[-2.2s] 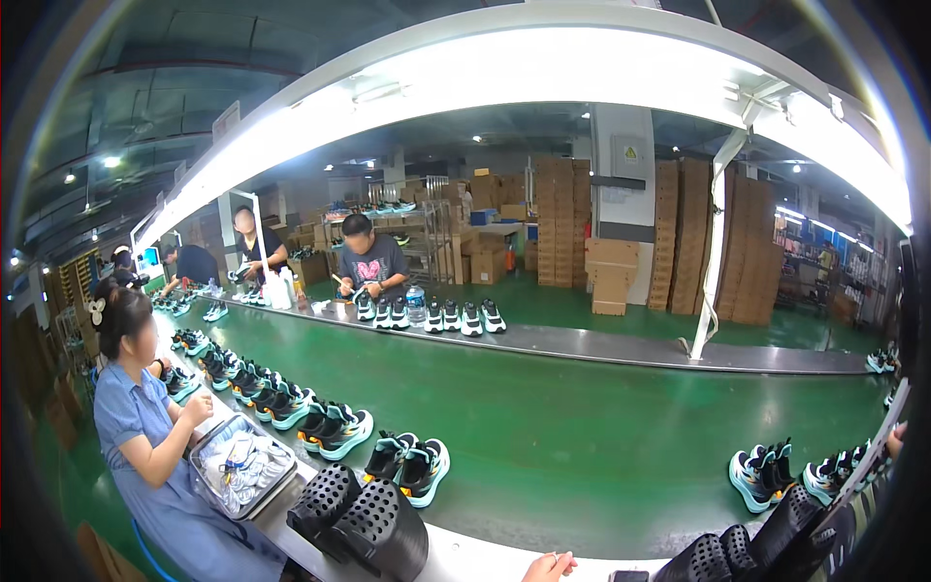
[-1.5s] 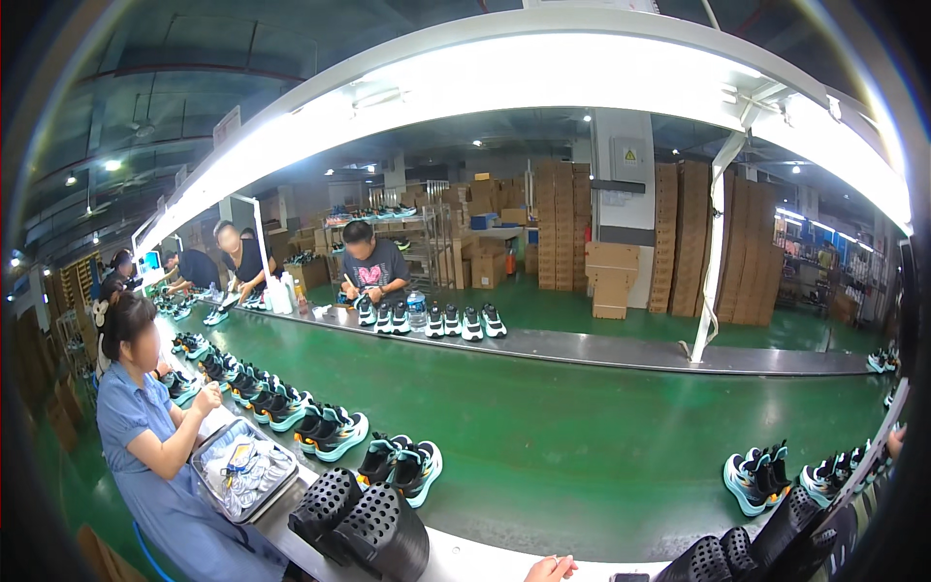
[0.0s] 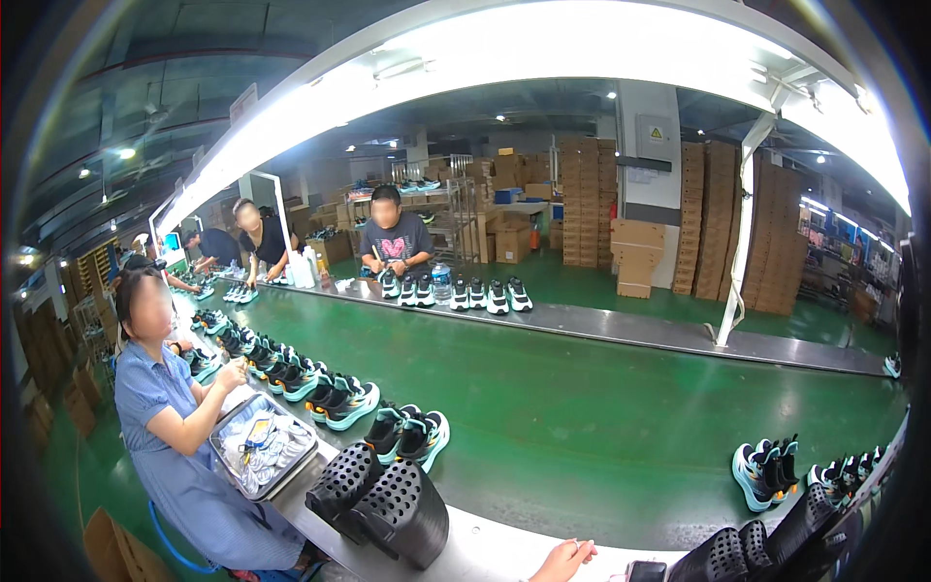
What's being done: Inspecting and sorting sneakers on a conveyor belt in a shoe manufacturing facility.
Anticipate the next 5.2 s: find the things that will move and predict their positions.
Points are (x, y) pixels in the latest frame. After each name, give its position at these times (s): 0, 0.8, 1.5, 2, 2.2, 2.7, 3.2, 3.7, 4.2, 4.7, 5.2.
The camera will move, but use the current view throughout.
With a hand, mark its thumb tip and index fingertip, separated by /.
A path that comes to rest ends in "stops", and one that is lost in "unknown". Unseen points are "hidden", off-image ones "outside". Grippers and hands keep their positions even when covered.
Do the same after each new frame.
left hand: (580, 557)/(585, 545) (579, 555)/(583, 545) (579, 556)/(582, 547) (583, 557)/(585, 544) (581, 558)/(584, 545) (582, 556)/(584, 546) (587, 549)/(589, 546) (588, 551)/(588, 546) outside outside outside

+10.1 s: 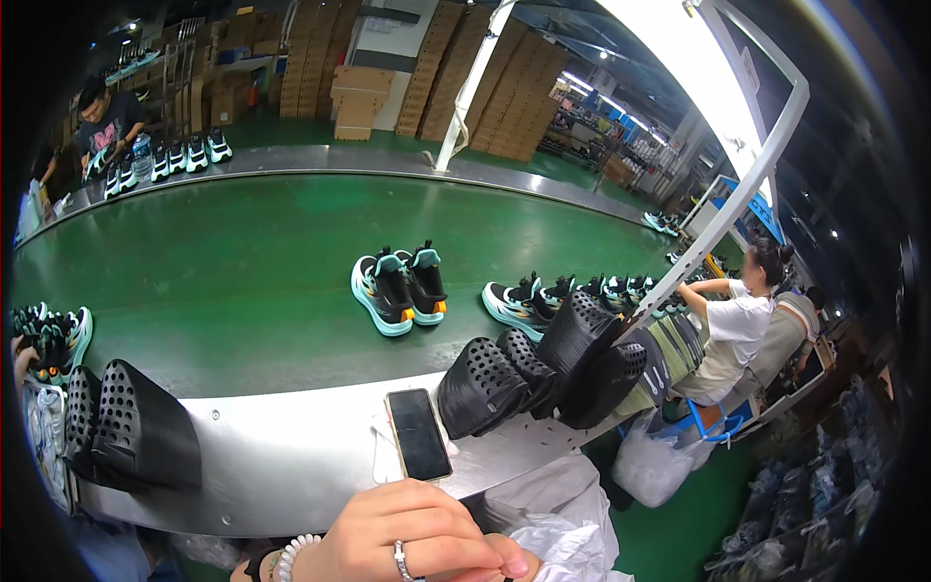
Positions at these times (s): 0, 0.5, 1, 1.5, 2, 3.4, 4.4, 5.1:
left hand: (491, 564)/(494, 556) (473, 572)/(479, 558) (453, 555)/(457, 551) (453, 564)/(459, 557) (466, 571)/(461, 560) (457, 565)/(448, 555) (430, 535)/(430, 529) (421, 554)/(428, 542)
right hand: (535, 568)/outside (518, 556)/outside (491, 560)/outside (486, 560)/outside (495, 566)/outside (477, 566)/outside (458, 531)/outside (453, 545)/outside

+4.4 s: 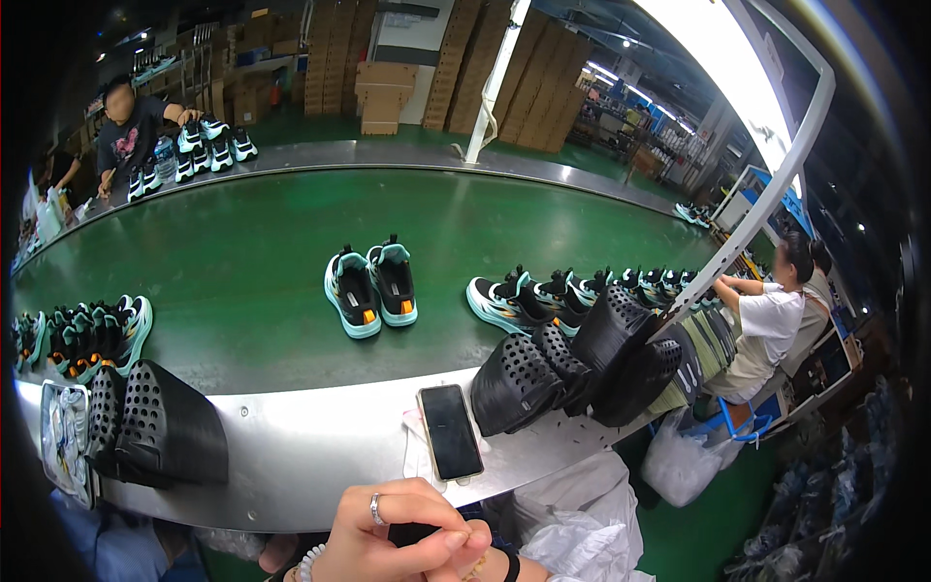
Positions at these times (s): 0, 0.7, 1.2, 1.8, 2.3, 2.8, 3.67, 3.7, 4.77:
black and teal sneaker: (352, 294) (352, 294) (352, 294) (321, 283) (334, 299) (364, 327) (370, 331) (367, 331) (342, 334)
black and teal sneaker: (393, 284) (393, 284) (393, 284) (370, 284) (380, 298) (419, 328) (400, 329) stops
black perforated insole: hidden hidden hidden hidden hidden hidden (641, 261) (628, 253) (357, 324)
left hand: (458, 537)/(458, 532) (448, 558)/(456, 547) (429, 548)/(439, 539) (365, 331)/(352, 294) (363, 327)/(366, 317) (367, 341)/(364, 337) (385, 352)/(382, 357) (385, 351)/(382, 356) (359, 383)/(357, 358)
right hand: (486, 534)/outside (480, 549)/outside (400, 538)/outside (494, 507)/(504, 499) (521, 480)/(525, 472) (634, 399)/(628, 401) (645, 284)/(666, 288) (639, 274)/(660, 277) (352, 333)/(364, 335)

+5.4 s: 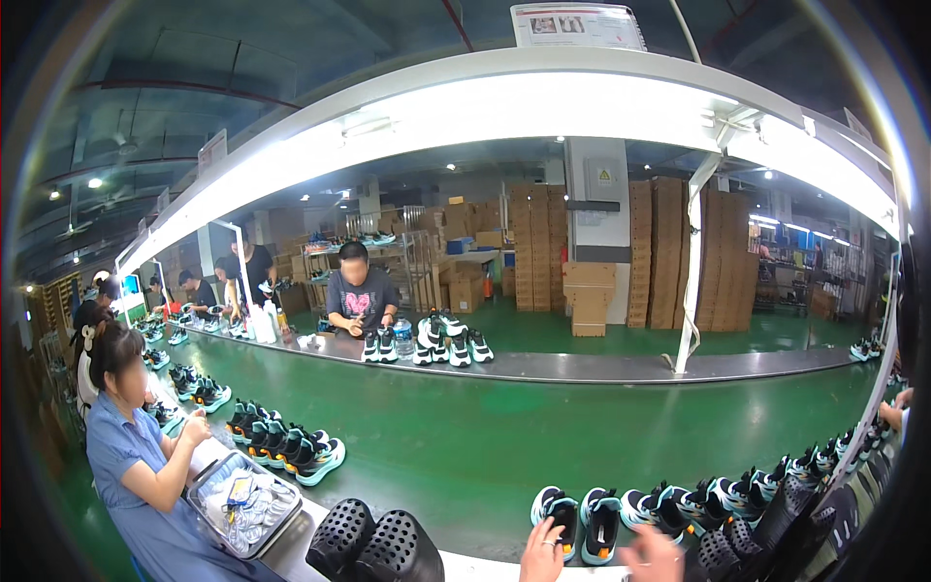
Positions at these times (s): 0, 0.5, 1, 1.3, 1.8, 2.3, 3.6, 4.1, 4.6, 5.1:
black and teal sneaker: (599, 525) (593, 521) (585, 518) (579, 520) (582, 519) (577, 524) (567, 515) (552, 514) stops
black and teal sneaker: (650, 514) (650, 514) (650, 514) (650, 514) (650, 514) (650, 514) (650, 514) (603, 516) (582, 525) (599, 523)
black perforated insole: hidden hidden hidden (793, 504) (613, 569) (600, 522) hidden hidden hidden hidden
black perforated insole: hidden hidden hidden hidden hidden hidden hidden (787, 500) (810, 471) (721, 500)
left hand: (568, 544)/(562, 530) (594, 546)/(592, 536) (592, 554)/(588, 547) (602, 551)/(588, 537) (588, 556)/(598, 557) (575, 544)/(561, 534) (543, 531)/(544, 518) (632, 542)/(613, 531) (602, 550)/(581, 534) (611, 535)/(601, 534)
right hand: (625, 552)/(636, 529) (793, 517)/(815, 503) (811, 515)/(823, 503) (782, 526)/(799, 501) outside/(632, 558) (600, 527)/(623, 521) (744, 484)/(752, 473) (790, 496)/(803, 492) (805, 471)/(824, 464) (726, 511)/(742, 493)

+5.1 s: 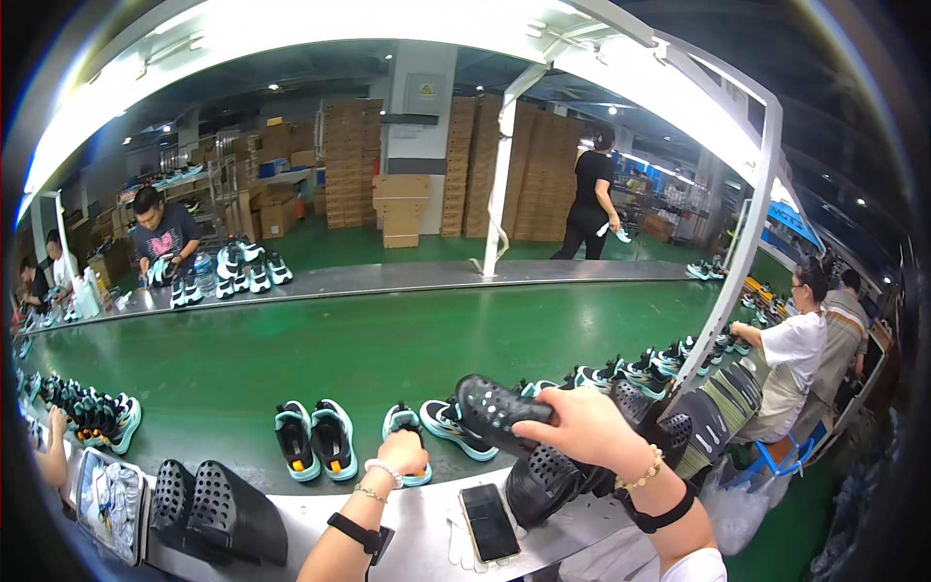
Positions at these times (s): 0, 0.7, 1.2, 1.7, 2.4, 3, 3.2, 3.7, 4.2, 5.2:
black and teal sneaker: (404, 442) (371, 439) (375, 437) (374, 446) (388, 445) (358, 439) (367, 434) (342, 435) stops
black and teal sneaker: (455, 429) (455, 429) (455, 429) (455, 429) (455, 429) (455, 429) (455, 429) (418, 435) (410, 436) (391, 449)
black perforated insole: (512, 416) (511, 498) (529, 502) (496, 475) (396, 446) (383, 446) (379, 446) hidden hidden hidden
black perforated insole: hidden hidden hidden hidden hidden hidden hidden (665, 442) (664, 445) (391, 437)
left hand: (418, 455)/(410, 454) (371, 441)/(368, 440) (374, 446)/(371, 440) (399, 440)/(398, 434) (388, 488)/(391, 463) (377, 484)/(367, 464) (379, 472)/(367, 451) (427, 462)/(409, 446) (422, 472)/(394, 457) (391, 482)/(389, 459)
right hand: (519, 429)/(541, 407) (543, 521)/(549, 491) (560, 532)/(560, 504) (516, 489)/(529, 463) (385, 440)/(409, 436) (367, 450)/(373, 445) (381, 463)/(389, 444) (641, 439)/(666, 430) (633, 436)/(662, 429) (392, 446)/(407, 429)

